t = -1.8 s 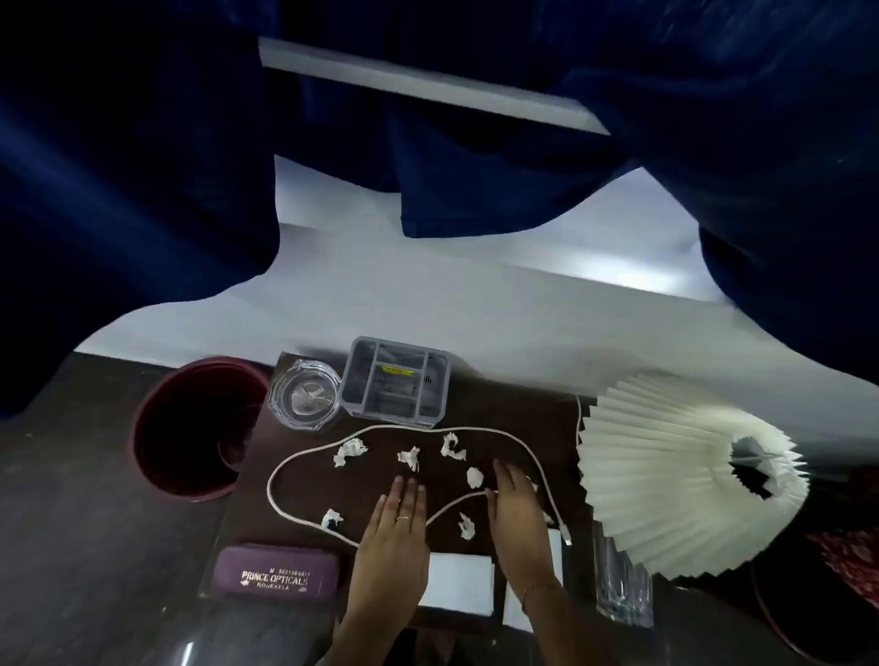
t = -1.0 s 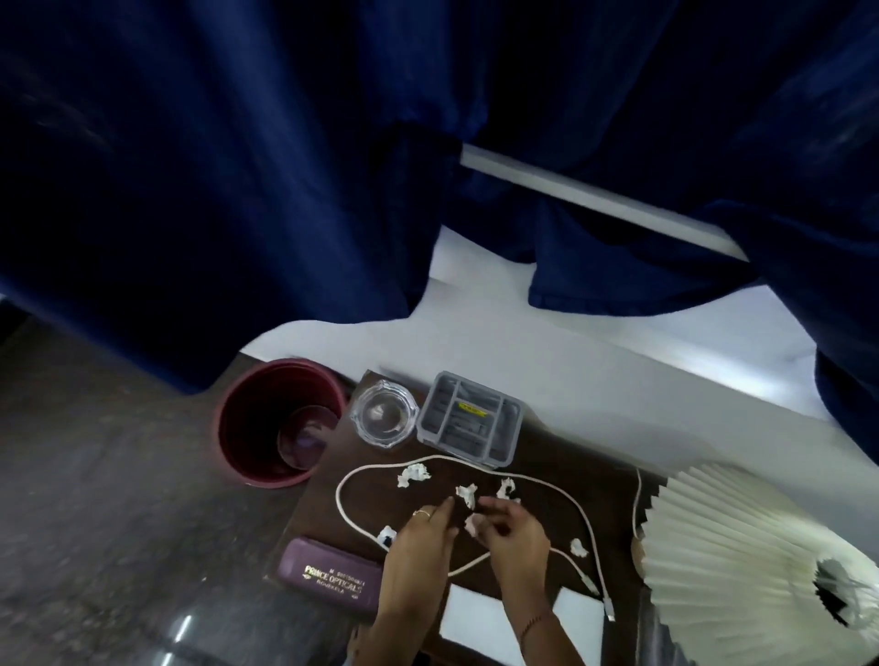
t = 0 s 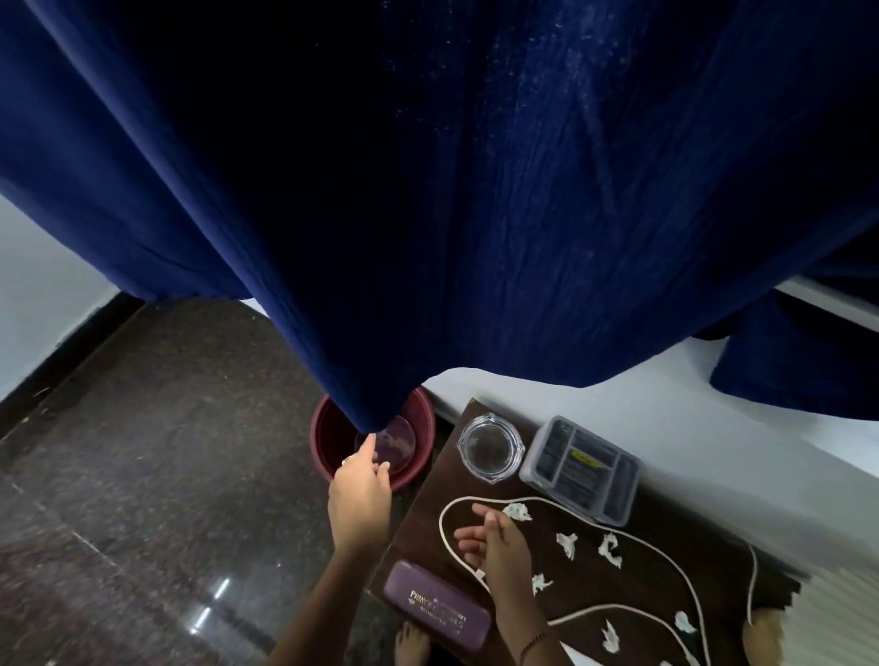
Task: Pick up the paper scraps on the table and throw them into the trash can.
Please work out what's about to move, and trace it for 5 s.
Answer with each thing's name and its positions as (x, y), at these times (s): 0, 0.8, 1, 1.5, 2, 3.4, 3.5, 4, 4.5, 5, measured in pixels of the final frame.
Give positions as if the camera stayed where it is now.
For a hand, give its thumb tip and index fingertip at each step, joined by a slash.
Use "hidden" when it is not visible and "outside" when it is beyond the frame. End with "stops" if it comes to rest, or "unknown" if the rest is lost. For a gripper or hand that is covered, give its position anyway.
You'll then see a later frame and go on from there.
crumpled white paper scrap: (610, 637) (610, 637) (610, 637) (610, 637) (610, 637) (610, 637) (610, 637) (601, 627) (527, 562) (384, 448)
left hand: (382, 460)/(367, 428) (532, 575)/(532, 556) (551, 586)/(550, 567) (550, 582)/(548, 569) (549, 560)/(550, 561) (486, 550)/(489, 542) (489, 559)/(492, 552) (500, 576)/(503, 572) (527, 574)/(531, 573) (396, 457)/(396, 445)
right hand: (488, 514)/(469, 510) (688, 641)/(677, 618) (697, 644)/(684, 622) (690, 627)/(680, 604) (555, 566)/(576, 568) (627, 647)/(614, 649) (626, 656)/(613, 656) (613, 641)/(605, 630) (528, 570)/(547, 573) (537, 552)/(536, 528)

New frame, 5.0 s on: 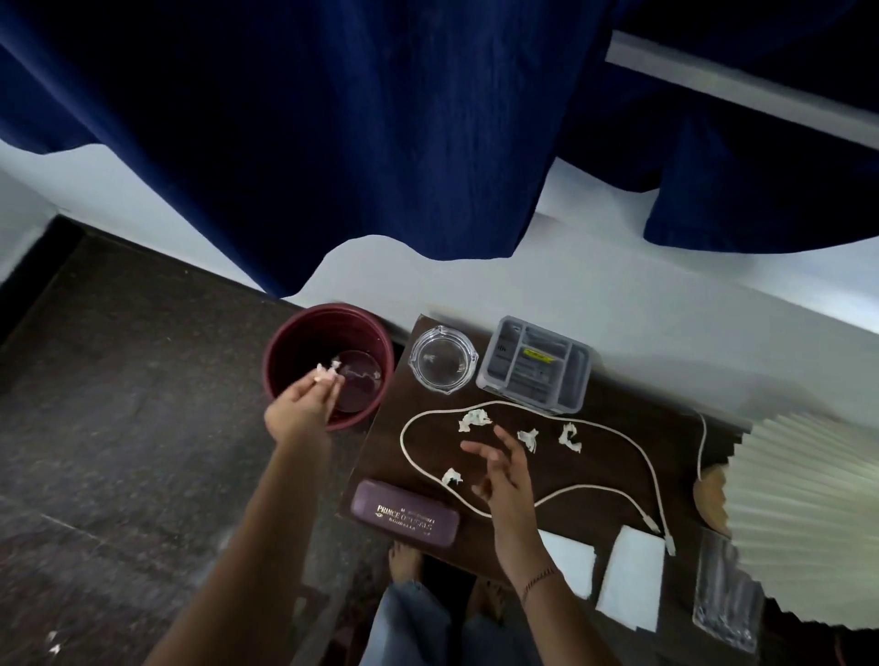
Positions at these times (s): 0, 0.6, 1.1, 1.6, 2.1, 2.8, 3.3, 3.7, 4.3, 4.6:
crumpled white paper scrap: (569, 438) (569, 438) (565, 434) (514, 447) (487, 455) (388, 400) (324, 364) hidden hidden hidden
crumpled white paper scrap: (527, 439) (527, 439) (527, 439) (527, 439) (527, 439) (527, 439) (527, 439) (527, 439) (522, 440) (476, 450)
left hand: (335, 380)/(335, 368) (379, 424)/(378, 411) (435, 446)/(434, 434) (494, 452)/(500, 446) (488, 464)/(487, 461) (437, 446)/(438, 441) (313, 383)/(310, 381) (366, 417)/(375, 426) (426, 446)/(431, 446) (447, 456)/(457, 455)
right hand: (492, 448)/(490, 426) (548, 454)/(536, 436) (568, 461)/(558, 439) (518, 442)/(521, 430) (497, 458)/(511, 438) (441, 437)/(450, 415) (469, 434)/(456, 420) (522, 446)/(511, 433) (528, 451)/(519, 440) (477, 445)/(480, 435)

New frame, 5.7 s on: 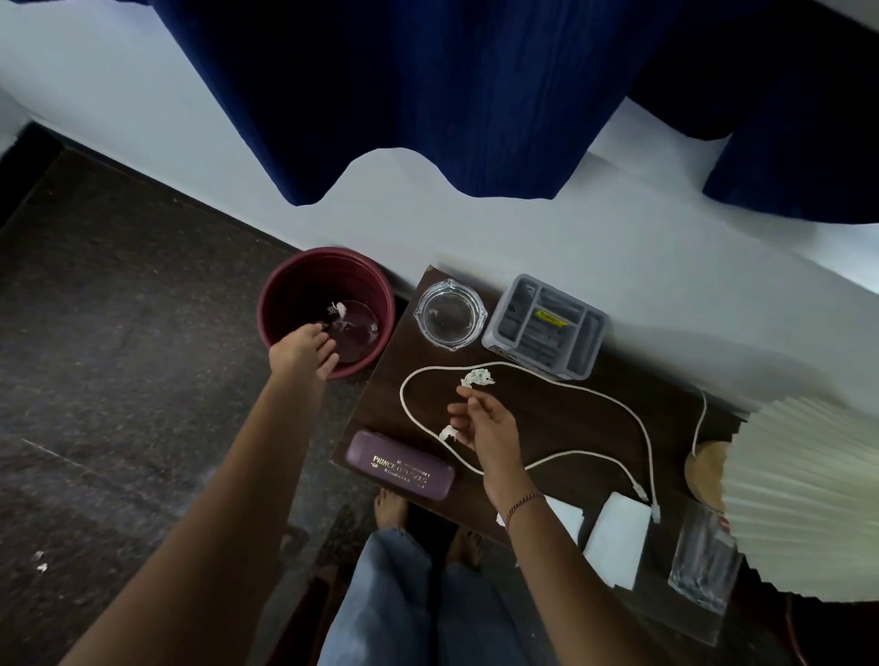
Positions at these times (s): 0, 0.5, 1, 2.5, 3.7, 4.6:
crumpled white paper scrap: (477, 378) (477, 378) (477, 378) (477, 378) (442, 395) hidden
left hand: (320, 333)/(322, 331) (399, 386)/(407, 386) (426, 416)/(432, 414) (343, 368)/(350, 368) (444, 402)/(444, 401) (414, 394)/(414, 387)
right hand: (470, 404)/(455, 390) (522, 438)/(508, 423) (503, 445)/(491, 434) (486, 409)/(471, 394) (447, 405)/(451, 387) (426, 383)/(426, 366)

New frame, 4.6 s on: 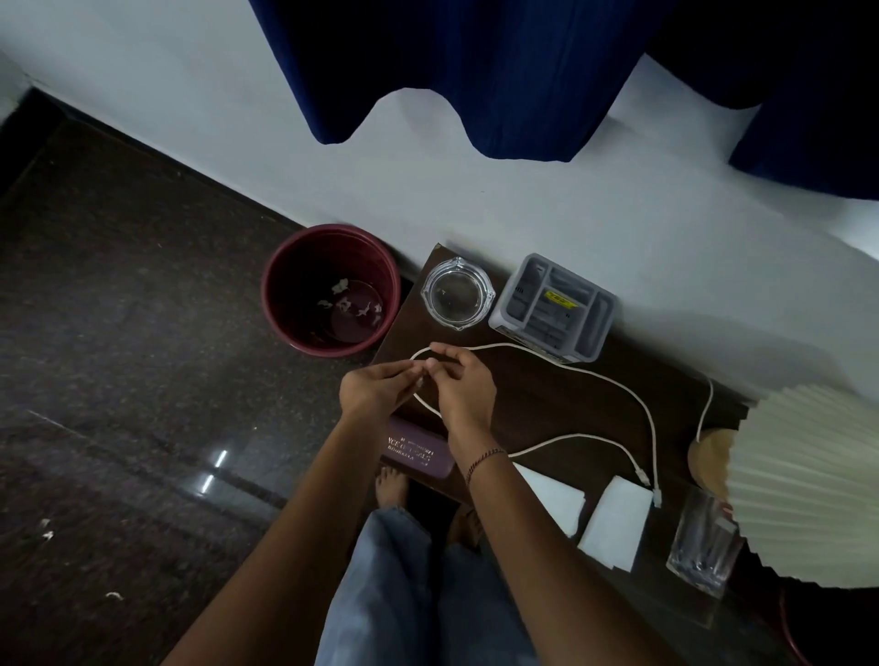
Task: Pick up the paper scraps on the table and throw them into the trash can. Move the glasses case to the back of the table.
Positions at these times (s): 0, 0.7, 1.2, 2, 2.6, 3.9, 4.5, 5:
crumpled white paper scrap: (454, 412) (454, 412) (451, 411) (443, 380) (381, 345) hidden hidden hidden
purple glasses case: (409, 448) (409, 448) (409, 448) (409, 448) (409, 448) (427, 441) (524, 444) (621, 414)
left hand: (421, 372)/(420, 365) (335, 305)/(339, 306) (384, 343)/(389, 346) (432, 391)/(430, 386) (388, 344)/(383, 346) (372, 414)/(367, 421) (474, 409)/(474, 413) (586, 392)/(588, 389)
right hand: (433, 360)/(433, 344) (475, 397)/(464, 385) (452, 410)/(444, 400) (437, 389)/(448, 366) (428, 379)/(424, 357) (482, 469)/(469, 463) (583, 479)/(569, 464) (652, 448)/(662, 434)

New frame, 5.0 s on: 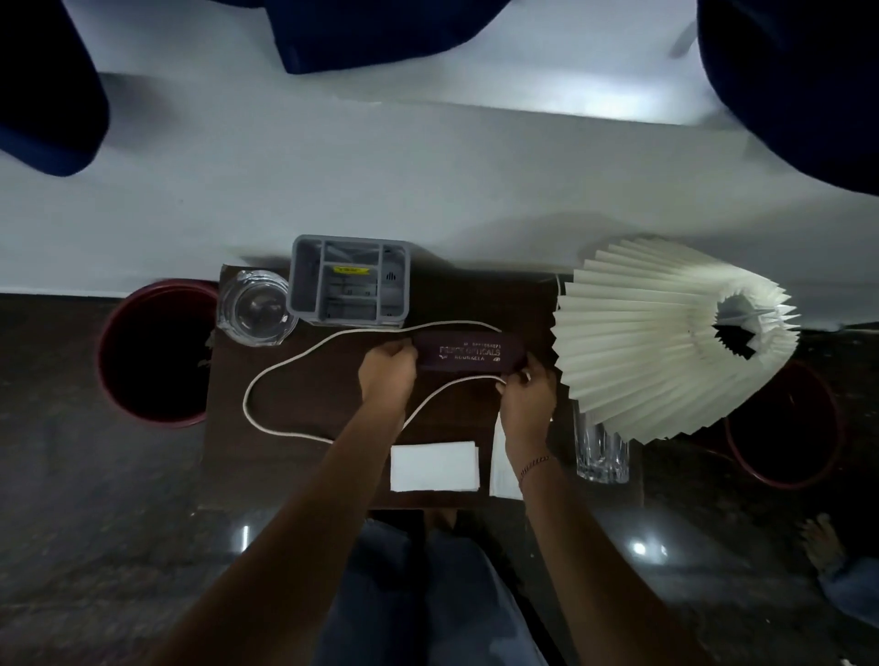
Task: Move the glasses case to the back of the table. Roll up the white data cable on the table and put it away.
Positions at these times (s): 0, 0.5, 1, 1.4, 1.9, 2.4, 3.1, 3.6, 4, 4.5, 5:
purple glasses case: (467, 352) (489, 302) (486, 294) (490, 302) stops
white data cable: (378, 376) (378, 376) (378, 376) (378, 376) (368, 384) (354, 451) (385, 584) (409, 591) (406, 582) (404, 531) (328, 478)
left hand: (413, 349)/(421, 343) (456, 320)/(445, 295) (469, 361)/(454, 305) (487, 359)/(484, 312) (464, 375)/(481, 353) (440, 437)/(464, 459) (403, 591)/(433, 652) (382, 524)/(414, 559) (395, 550)/(424, 597) (352, 551)/(454, 535) (199, 488)/(336, 428)
right hand: (506, 371)/(517, 352) (521, 327)/(535, 313) (484, 363)/(504, 315) (491, 362)/(491, 329) (495, 355)/(490, 339) (443, 431)/(440, 423) (355, 569)/(339, 604) (389, 663)/(361, 648) (404, 583)/(430, 589) (403, 509)/(379, 545) (351, 584)/(343, 553)

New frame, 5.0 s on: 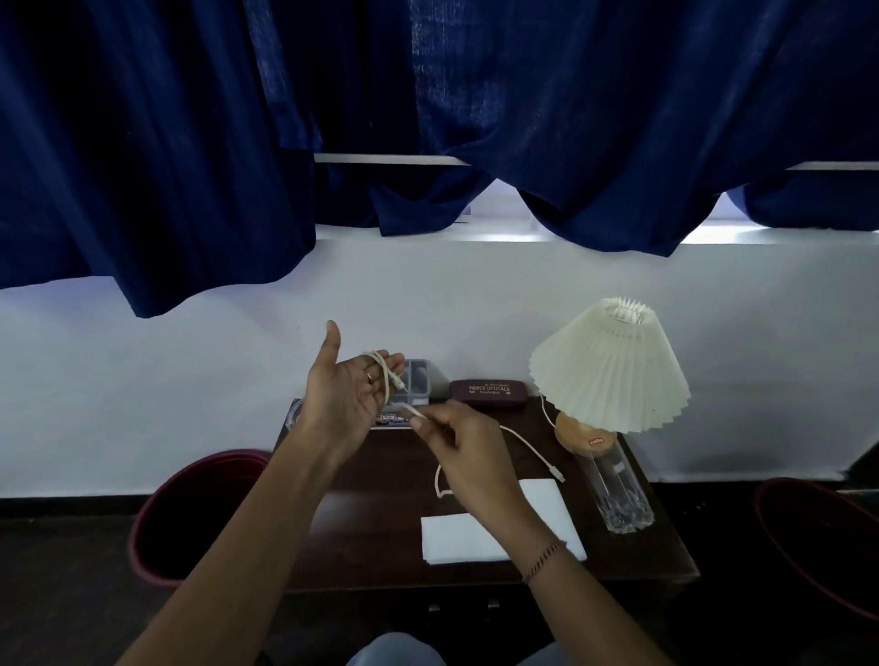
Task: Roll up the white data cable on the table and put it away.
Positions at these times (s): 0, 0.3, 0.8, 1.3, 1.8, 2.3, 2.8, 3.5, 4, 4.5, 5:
white data cable: (389, 386) (397, 382) (415, 395) (374, 370) (400, 386) (393, 370) (387, 302) (350, 299) (419, 390) (455, 423) (445, 426)
left hand: (336, 322)/(396, 351) (373, 326)/(423, 375) (363, 317)/(454, 373) (300, 312)/(385, 340) (369, 317)/(436, 376) (340, 297)/(427, 353) (312, 242)/(408, 277) (274, 249)/(360, 275) (379, 322)/(448, 379) (371, 332)/(501, 395) (364, 356)/(468, 395)
right hand: (408, 413)/(401, 407) (393, 358)/(396, 357) (428, 373)/(409, 366) (404, 425)/(387, 435) (404, 335)/(408, 355) (385, 323)/(393, 319) (408, 303)/(396, 290) (385, 324)/(383, 328) (426, 334)/(423, 336) (465, 393)/(458, 389) (455, 464)/(429, 493)

